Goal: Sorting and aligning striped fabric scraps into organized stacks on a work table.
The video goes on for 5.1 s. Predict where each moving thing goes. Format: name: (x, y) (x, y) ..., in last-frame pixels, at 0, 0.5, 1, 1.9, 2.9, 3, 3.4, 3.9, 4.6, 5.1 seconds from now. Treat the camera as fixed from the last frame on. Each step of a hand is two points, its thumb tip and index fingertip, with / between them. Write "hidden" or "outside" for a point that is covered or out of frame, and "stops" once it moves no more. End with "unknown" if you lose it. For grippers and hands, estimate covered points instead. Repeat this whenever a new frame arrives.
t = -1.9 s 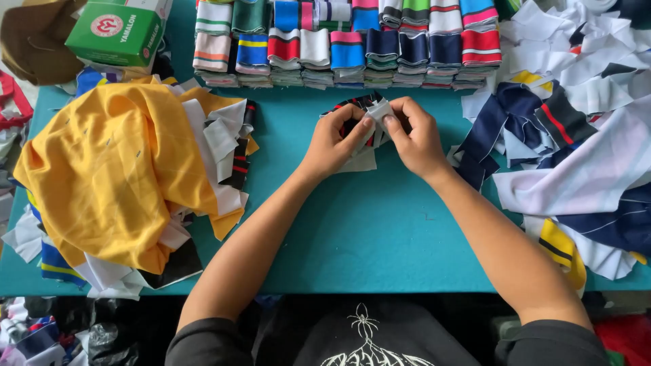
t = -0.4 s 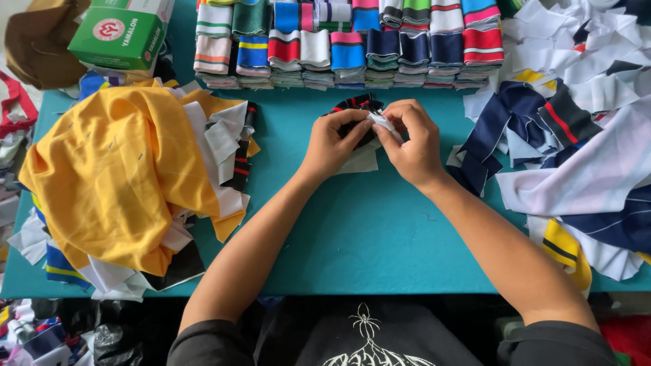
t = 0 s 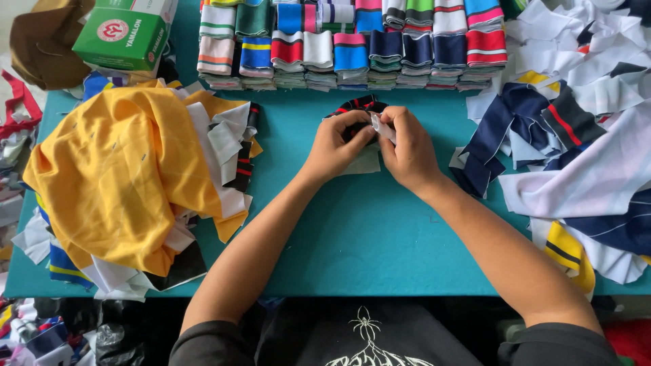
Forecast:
black red-striped fabric strip with white backing: (357, 122) (355, 120) (347, 117) (345, 104) (349, 107) (349, 106) (354, 106) (356, 109) (362, 110) (362, 110)
thread snips wrapped in white cloth: (382, 127) (377, 123) (390, 118) (378, 145) (382, 145) (382, 146) stops
left hand: (374, 129)/(376, 122) (378, 127)/(368, 136) (328, 95)/(331, 72) (355, 110)/(336, 69) (358, 120)/(339, 71) (358, 120)/(340, 71) (362, 124)/(345, 73) (367, 129)/(350, 74) (372, 134)/(358, 78) (372, 134)/(357, 76)
right hand: (382, 127)/(385, 124) (373, 132)/(376, 105) (393, 127)/(386, 115) (380, 130)/(372, 151) (380, 130)/(370, 149) (379, 131)/(370, 151) (382, 129)/(371, 146) stops

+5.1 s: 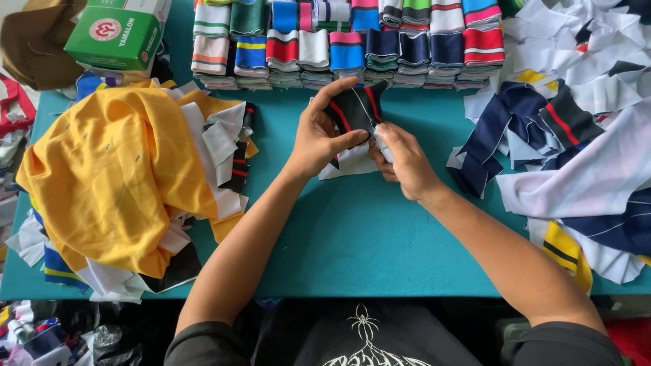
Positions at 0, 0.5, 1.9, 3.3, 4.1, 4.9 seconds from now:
black red-striped fabric strip with white backing: (356, 110) (360, 113) (365, 117) (369, 122) (354, 116) (398, 107)
thread snips wrapped in white cloth: (382, 143) (383, 143) (386, 141) (389, 142) (392, 137) (454, 69)
left hand: (366, 134)/(351, 76) (371, 138)/(357, 80) (377, 145)/(367, 83) (380, 158)/(375, 84) (373, 143)/(359, 79) (344, 112)/(369, 151)
right hand: (382, 127)/(371, 147) (381, 126)/(369, 145) (385, 123)/(373, 146) (386, 120)/(381, 143) (391, 118)/(380, 136) (420, 77)/(416, 80)

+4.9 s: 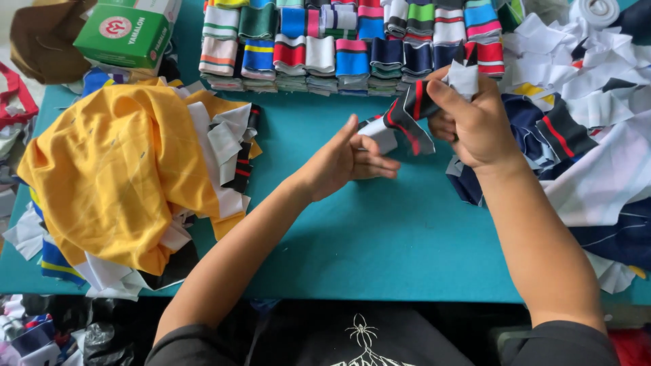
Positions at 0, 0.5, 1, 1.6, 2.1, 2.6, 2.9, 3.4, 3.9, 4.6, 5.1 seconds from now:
black red-striped fabric strip with white backing: (407, 114) (485, 130) (397, 119) (382, 107) (359, 130) (352, 133) (355, 130) (360, 106) (369, 113) (373, 119) (372, 119)
thread snips wrapped in white cloth: (463, 79) outside (469, 88) (434, 114) (414, 130) (407, 134) (403, 134) (386, 147) (391, 148) stops
left hand: (354, 117)/(377, 156) (353, 117)/(393, 141) (361, 117)/(418, 153) (368, 84)/(383, 87) (361, 115)/(350, 141) (347, 117)/(328, 145) (352, 116)/(351, 122) (368, 134)/(355, 108) (385, 147)/(370, 123) (386, 158)/(376, 126) (385, 157)/(376, 126)
right hand: (430, 86)/(426, 88) (633, 65)/(596, 82) (433, 97)/(425, 99) (401, 122)/(405, 99) (424, 101)/(393, 116) (413, 109)/(394, 131) (406, 118)/(392, 134) (390, 131)/(377, 156) (394, 131)/(380, 153) (395, 131)/(387, 159) (395, 130)/(386, 159)

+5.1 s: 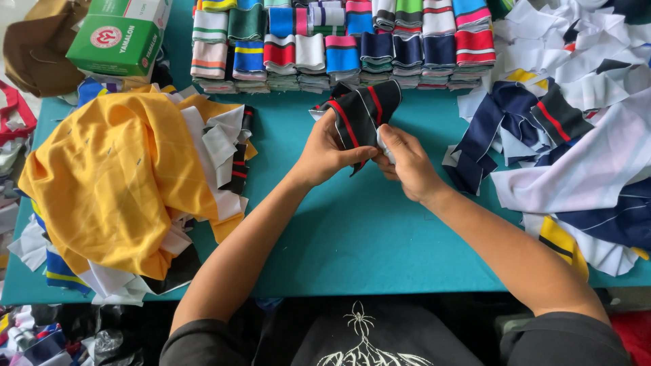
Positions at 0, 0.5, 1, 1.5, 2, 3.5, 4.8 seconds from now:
black red-striped fabric strip with white backing: (361, 115) (365, 119) (366, 124) (359, 118) (361, 122) (360, 122) (367, 130)
left hand: (376, 152)/(365, 122) (382, 167)/(374, 130) (380, 172)/(376, 131) (362, 122)/(362, 124) (367, 131)/(351, 80) (380, 141)/(358, 86) (388, 162)/(369, 94)

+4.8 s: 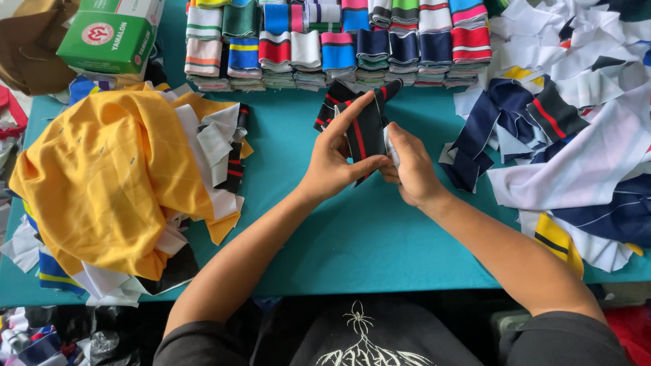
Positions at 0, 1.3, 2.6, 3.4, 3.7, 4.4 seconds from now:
black red-striped fabric strip with white backing: (364, 127) (366, 132) (351, 131) (371, 111) (357, 117) (357, 112)
thread snips wrapped in white cloth: (391, 145) (393, 146) (406, 118) (427, 66) (396, 103) (384, 128)
left hand: (385, 160)/(365, 91) (388, 166)/(370, 95) (327, 107)/(339, 92) (366, 101)/(363, 62) (355, 105)/(353, 71) (366, 124)/(358, 71)
right hand: (394, 126)/(385, 156) (394, 124)/(388, 157) (387, 118)/(390, 116) (403, 88)/(430, 92) (400, 83)/(382, 104) (386, 112)/(377, 138)

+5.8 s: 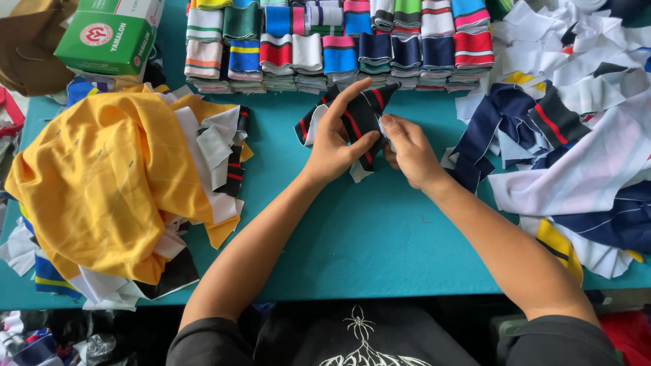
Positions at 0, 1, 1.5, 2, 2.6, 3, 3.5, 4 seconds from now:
black red-striped fabric strip with white backing: (361, 120) (364, 123) (365, 125) (367, 126) (366, 124) (369, 133) (364, 114) (369, 120)
thread snips wrapped in white cloth: (387, 132) (389, 133) (391, 133) (392, 134) (391, 131) (413, 105) (416, 96) (413, 109)
left hand: (377, 131)/(364, 75) (383, 140)/(370, 74) (386, 148)/(378, 79) (386, 151)/(380, 81) (383, 147)/(376, 78) (373, 116)/(374, 74) (351, 115)/(352, 63) (361, 113)/(365, 71)
right hand: (387, 112)/(389, 143) (386, 113)/(388, 140) (390, 113)/(385, 138) (390, 111)/(389, 140) (391, 111)/(384, 137) (390, 108)/(389, 106) (398, 103)/(398, 100) (402, 130)/(399, 129)

